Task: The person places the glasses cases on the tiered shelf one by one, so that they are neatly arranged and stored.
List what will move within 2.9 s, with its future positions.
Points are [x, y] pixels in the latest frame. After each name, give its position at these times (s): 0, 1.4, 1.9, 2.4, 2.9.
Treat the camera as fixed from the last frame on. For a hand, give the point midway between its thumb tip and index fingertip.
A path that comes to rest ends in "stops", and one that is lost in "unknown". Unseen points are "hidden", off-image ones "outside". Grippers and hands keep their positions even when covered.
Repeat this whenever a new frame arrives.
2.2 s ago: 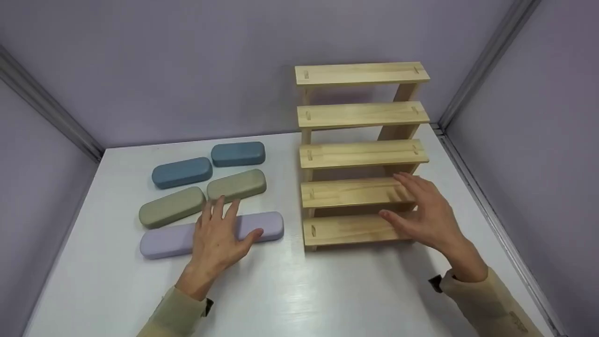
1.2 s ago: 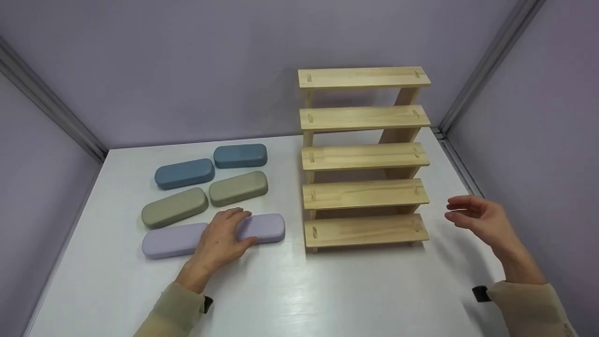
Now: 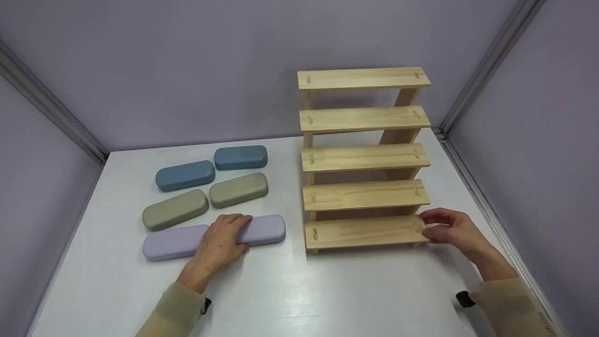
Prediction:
lavender glasses case: [252, 230] [254, 228] [256, 215] [267, 177] [303, 126]
left hand: [250, 229] [252, 226] [254, 215] [263, 177] [299, 126]

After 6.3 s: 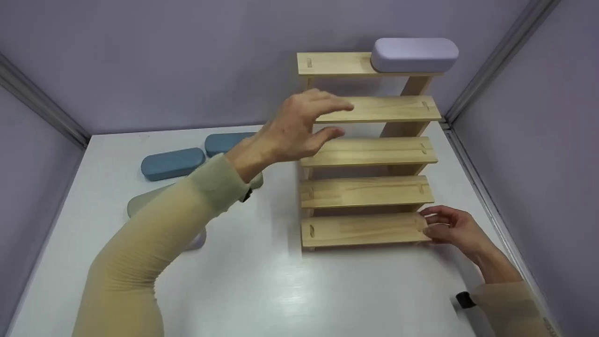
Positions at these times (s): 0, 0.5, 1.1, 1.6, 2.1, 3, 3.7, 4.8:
lavender glasses case: [195, 241] [195, 241] [195, 241] [195, 241] [160, 243] [163, 243] [170, 237] [213, 182]
left hand: [350, 120] [261, 179] [204, 210] [182, 229] [178, 237] [179, 233] [188, 225] [229, 168]

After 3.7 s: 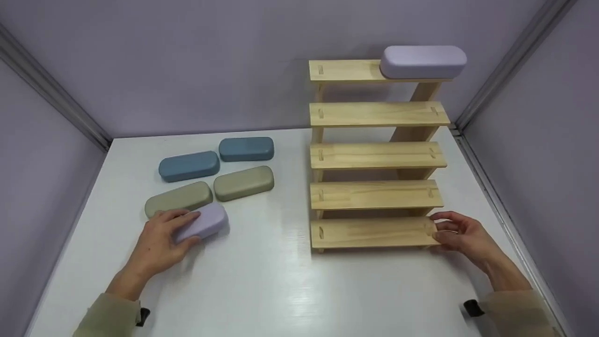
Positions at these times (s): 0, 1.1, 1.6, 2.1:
lavender glasses case: [194, 225] [236, 172] [256, 132] [290, 84]
left hand: [202, 224] [243, 170] [263, 132] [296, 85]

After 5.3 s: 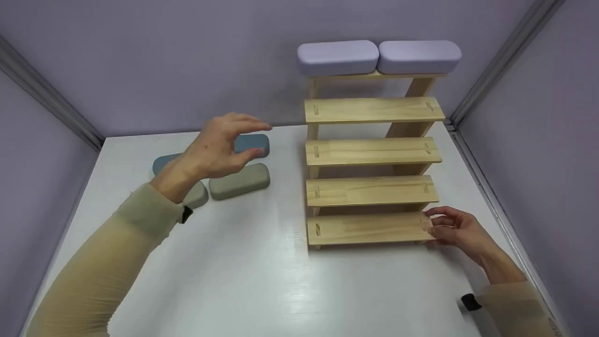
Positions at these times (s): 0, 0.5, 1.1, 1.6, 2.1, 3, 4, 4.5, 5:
olive green glasses case: [240, 182] [240, 182] [239, 180] [240, 181] [240, 181] [242, 181] [251, 176] [261, 173] [270, 167]
left hand: [269, 139] [241, 170] [239, 184] [239, 182] [239, 183] [243, 179] [249, 177] [258, 174] [269, 168]

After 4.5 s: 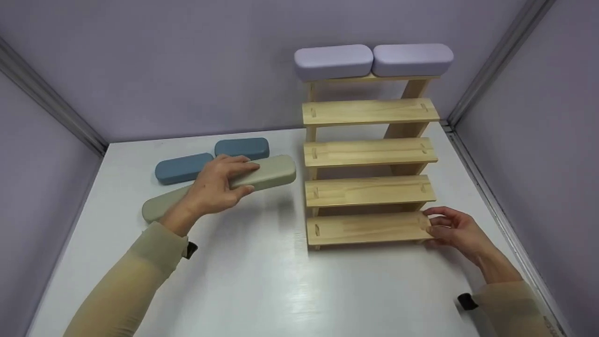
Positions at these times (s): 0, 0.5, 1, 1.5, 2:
olive green glasses case: [260, 174] [269, 168] [280, 159] [337, 143] [386, 119]
left hand: [258, 176] [268, 170] [276, 161] [329, 145] [379, 122]

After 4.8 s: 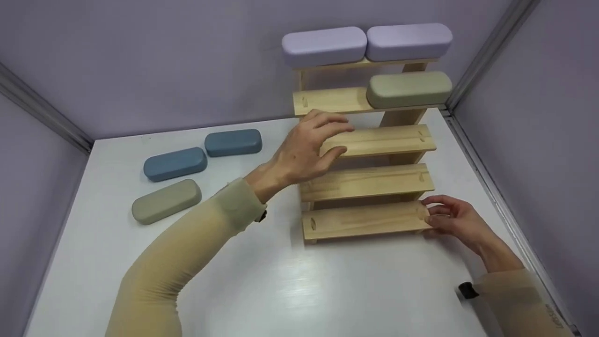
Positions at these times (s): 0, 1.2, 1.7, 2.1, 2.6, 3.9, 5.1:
olive green glasses case: [167, 201] [167, 201] [167, 201] [167, 201] [166, 202] [181, 199] [207, 174]
left hand: [351, 138] [222, 180] [189, 188] [177, 198] [169, 202] [184, 199] [210, 174]

